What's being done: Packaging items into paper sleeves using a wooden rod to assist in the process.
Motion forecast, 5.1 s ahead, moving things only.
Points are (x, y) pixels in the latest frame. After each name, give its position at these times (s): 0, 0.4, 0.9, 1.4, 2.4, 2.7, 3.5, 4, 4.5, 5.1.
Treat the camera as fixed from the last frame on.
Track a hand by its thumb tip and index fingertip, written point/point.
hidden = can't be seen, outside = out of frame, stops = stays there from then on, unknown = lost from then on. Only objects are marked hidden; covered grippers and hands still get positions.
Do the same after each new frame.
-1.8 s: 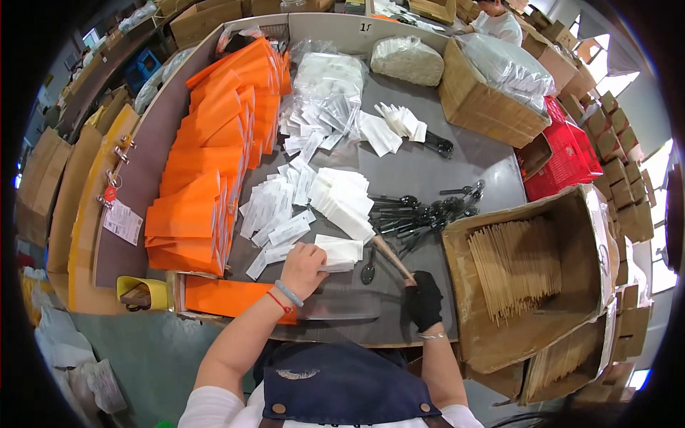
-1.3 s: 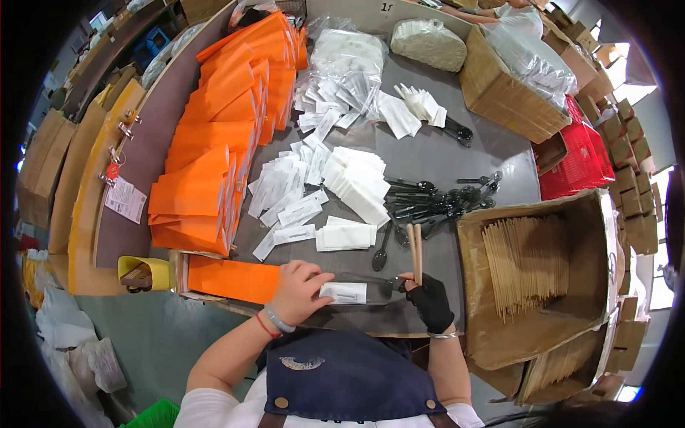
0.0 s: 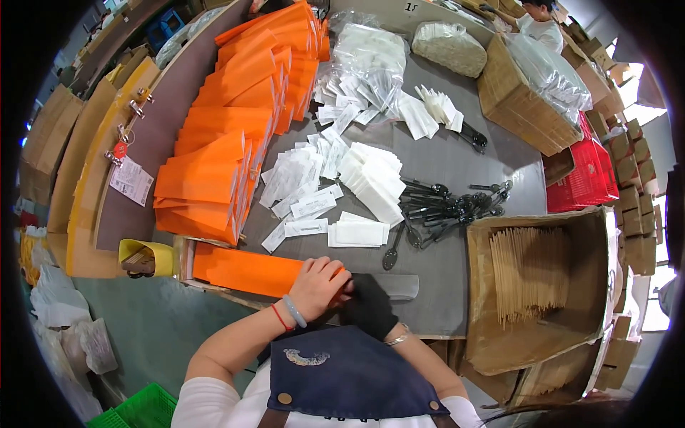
clear plastic loading chute: (386, 286) (351, 288) (388, 283) (388, 281) (365, 296) (353, 290) (365, 291) stops
pile of filled orange sleeves: (236, 123) (236, 123) (232, 106) (257, 59) (246, 93) stops
orange paper sleeve: (259, 273) (234, 266) (203, 211) (204, 213) stops
pair of wooden chopsticks: hidden hidden hidden hidden hidden hidden hidden hidden (520, 270) (396, 213)
small white sachet: hidden hidden hidden hidden hidden hidden hidden (311, 195) (302, 187) (348, 227)
left hand: (339, 300)/(351, 278) (310, 282)/(314, 277) (237, 225)/(209, 170) (267, 142)/(244, 94) (317, 282)/(290, 246) (309, 283)/(285, 242) (295, 207)/(294, 205) (297, 209)/(292, 201) (291, 194)/(288, 193) (337, 241)/(340, 225)
right hand: (348, 298)/(355, 288) (368, 303)/(378, 280) (383, 299)/(402, 278) (385, 299)/(402, 280) (369, 308)/(380, 282) (321, 301)/(326, 271) (481, 287)/(486, 288) (488, 283)/(491, 285) (490, 285)/(488, 284) (409, 247)/(419, 234)

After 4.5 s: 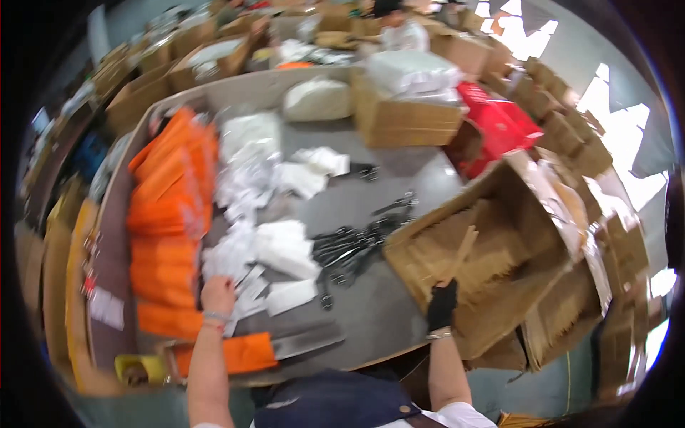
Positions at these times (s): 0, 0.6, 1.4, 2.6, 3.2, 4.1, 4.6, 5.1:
clear plastic loading chute: (308, 340) (308, 340) (308, 340) (308, 340) (308, 340) (322, 330) (307, 340) (284, 344)
orange paper sleeve: (229, 354) (229, 354) (229, 354) (224, 356) (225, 357) (165, 319) stops
pair of wooden chopsticks: (459, 257) (317, 268) (351, 278) (310, 345) hidden hidden hidden hidden
black plastic spoon: hidden (341, 282) (333, 319) (309, 337) hidden hidden hidden hidden
folded white napkin: (291, 296) (295, 298) (308, 343) hidden hidden hidden hidden hidden
small white sachet: (238, 278) (285, 296) (303, 342) hidden hidden hidden hidden hidden
left hand: (231, 287)/(229, 288) (282, 311)/(277, 297) (295, 359)/(292, 343) (300, 364)/(298, 335) (302, 355)/(301, 335) (270, 350)/(252, 331) (280, 353)/(248, 331) (263, 338)/(244, 317)
right hand: (438, 284)/(437, 284) (342, 290)/(345, 276) (352, 312)/(350, 313) (331, 343)/(329, 337) (303, 354)/(299, 337) (335, 344)/(340, 321) (326, 351)/(331, 329) (295, 346)/(292, 322)

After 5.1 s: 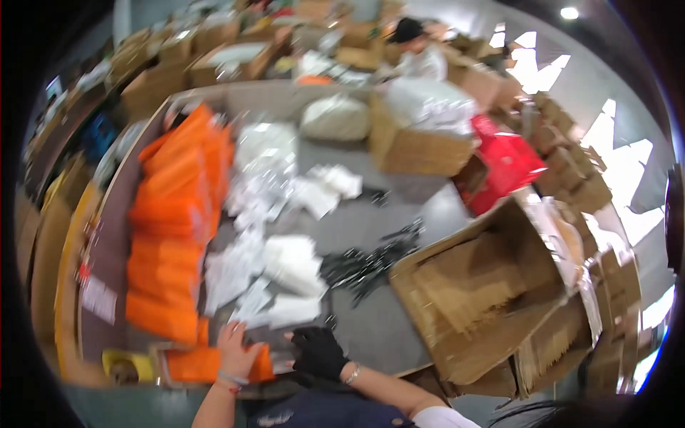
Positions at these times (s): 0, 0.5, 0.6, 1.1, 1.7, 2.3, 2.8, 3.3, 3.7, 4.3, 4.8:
clear plastic loading chute: (291, 360) (311, 355) (311, 355) (311, 355) (311, 355) (311, 355) (311, 355) (311, 355) (311, 355) (323, 342) (311, 358)
orange paper sleeve: (217, 363) (223, 365) (223, 365) (223, 365) (223, 365) (223, 365) (223, 365) (220, 362) (230, 363) (176, 318) (164, 313)
pair of wooden chopsticks: hidden (430, 301) (429, 299) (499, 306) (324, 296) (404, 288) (310, 329) (306, 357) (310, 360) hidden hidden
black plastic spoon: (331, 315) (331, 315) (331, 315) (331, 315) (335, 322) (364, 316) (311, 352) (300, 351) (306, 351) hidden hidden
folded white napkin: hidden hidden hidden (296, 311) (298, 309) (290, 310) (306, 360) (299, 364) hidden hidden hidden
small white sachet: hidden (250, 304) (247, 306) (273, 318) (290, 310) (287, 316) (304, 358) (297, 362) hidden hidden hidden
left hand: (263, 348)/(246, 325) (237, 319)/(235, 318) (233, 322)/(231, 321) (266, 325)/(263, 319) (285, 328)/(279, 310) (287, 333)/(280, 321) (294, 380)/(296, 360) (280, 380)/(275, 349) (301, 374)/(305, 348) (234, 338)/(236, 329) (281, 365)/(247, 337)
right hand: (295, 359)/(296, 336) (441, 322)/(449, 319) (442, 321)/(446, 319) (462, 317)/(475, 309) (337, 328)/(349, 317) (383, 324)/(385, 314) (329, 352)/(331, 341) (339, 356)/(330, 348) (326, 358)/(329, 350) (335, 359)/(343, 335) (324, 372)/(326, 347)

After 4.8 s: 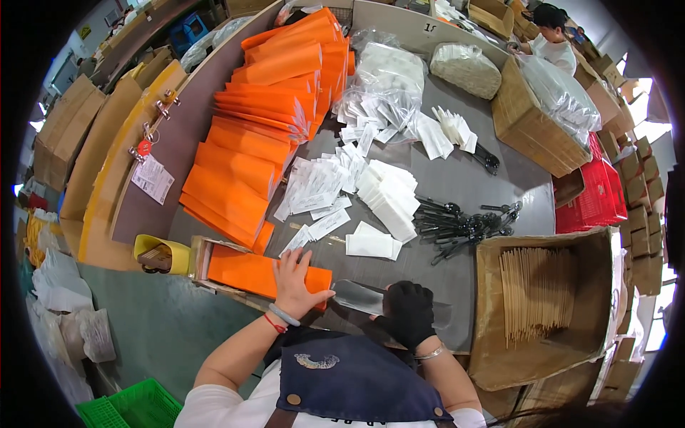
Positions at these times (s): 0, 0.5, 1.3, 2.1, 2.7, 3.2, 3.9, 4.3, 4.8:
pair of wooden chopsticks: hidden hidden hidden (507, 288) (412, 241) (431, 230) (409, 253) (338, 283) (361, 298)
black plastic spoon: hidden hidden hidden hidden hidden hidden (417, 270) (362, 291) (363, 289)
folded white napkin: hidden hidden hidden (370, 244) (365, 246) (371, 243) (366, 296) (353, 299) (348, 299)
small white sachet: hidden (329, 219) (326, 222) (338, 241) (359, 246) (370, 239) (365, 293) (352, 298) (347, 296)
left hand: (331, 294)/(308, 254) (321, 235)/(318, 218) (314, 234)/(314, 220) (330, 246)/(325, 241) (348, 260)/(352, 243) (353, 256)/(359, 241) (353, 293)/(358, 278) (335, 316)/(348, 298) (323, 309)/(331, 276)
right hand: (373, 318)/(388, 294) (444, 284)/(467, 272) (485, 312)/(492, 313) (489, 302)/(488, 303) (438, 254)/(439, 245) (443, 257)/(445, 247) (418, 274)/(422, 272) (369, 295)/(371, 288) (391, 306)/(387, 295)

